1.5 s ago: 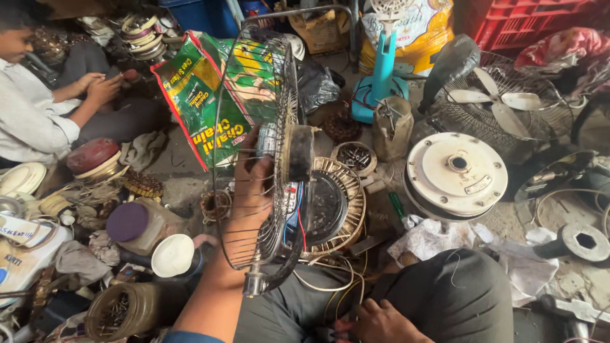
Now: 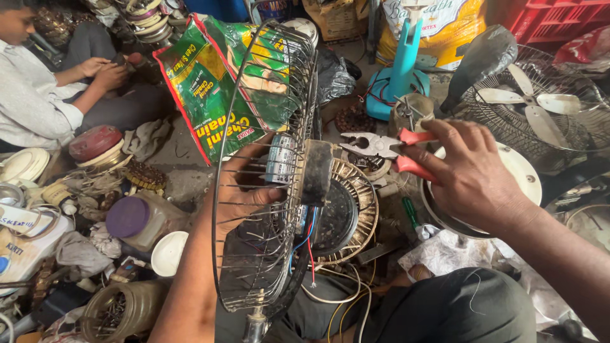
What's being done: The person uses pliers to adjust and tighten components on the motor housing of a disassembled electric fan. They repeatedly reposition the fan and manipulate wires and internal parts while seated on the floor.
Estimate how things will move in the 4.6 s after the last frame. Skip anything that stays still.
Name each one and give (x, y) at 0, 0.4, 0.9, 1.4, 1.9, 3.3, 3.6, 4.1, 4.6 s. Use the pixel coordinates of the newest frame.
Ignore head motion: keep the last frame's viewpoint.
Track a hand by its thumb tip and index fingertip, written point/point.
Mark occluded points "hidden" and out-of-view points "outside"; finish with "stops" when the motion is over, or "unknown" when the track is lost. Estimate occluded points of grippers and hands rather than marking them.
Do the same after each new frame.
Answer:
red-handled pliers: (393, 150) (394, 147) (388, 150) (388, 155) (388, 157) (373, 209) (375, 214) (385, 211) (365, 202)
left hand: (277, 196)/(274, 136) (278, 195)/(274, 137) (278, 196)/(274, 138) (277, 197)/(275, 139) (274, 199)/(273, 139) (263, 203)/(277, 128) (255, 203)/(264, 136) (243, 165)/(252, 162) (257, 166)/(256, 161)
right hand: (428, 175)/(408, 152) (432, 163)/(415, 143) (418, 159)/(416, 149) (419, 177)/(397, 151) (419, 183)/(408, 159) (397, 232)/(387, 210) (406, 241)/(391, 220) (358, 247)/(368, 220) (347, 218)/(357, 207)

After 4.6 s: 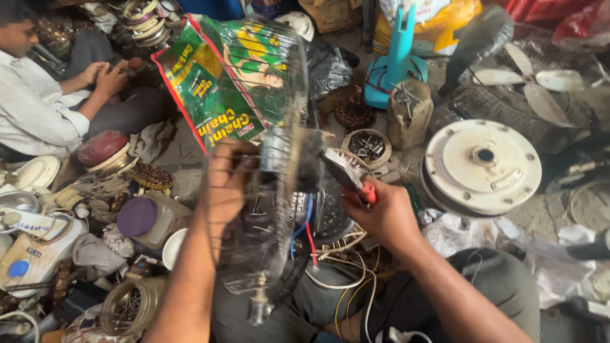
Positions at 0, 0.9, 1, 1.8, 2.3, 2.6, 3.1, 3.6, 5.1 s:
wire fan guard with motor housing: (282, 162) (271, 163) (276, 166) (269, 162) (273, 162) (274, 163) (270, 163) (276, 163) (261, 165)
red-handled pliers: (360, 188) (336, 184) (355, 178) (349, 169) (366, 195) (345, 219) (330, 219) (378, 275) outside
left hand: (253, 160)/(252, 156) (229, 180)/(240, 160) (233, 178)/(242, 157) (233, 175)/(241, 160) (244, 181)/(248, 168) (240, 167)/(245, 152) (236, 172)/(242, 161) (242, 170)/(249, 161) (297, 200)/(279, 163)
right hand: (344, 204)/(354, 193) (318, 209)/(332, 206) (322, 205)/(331, 198) (335, 195)/(344, 187) (334, 211)/(345, 202) (318, 236)/(329, 229) (313, 236)/(324, 229) (372, 294)/(382, 280) (215, 174)/(215, 44)

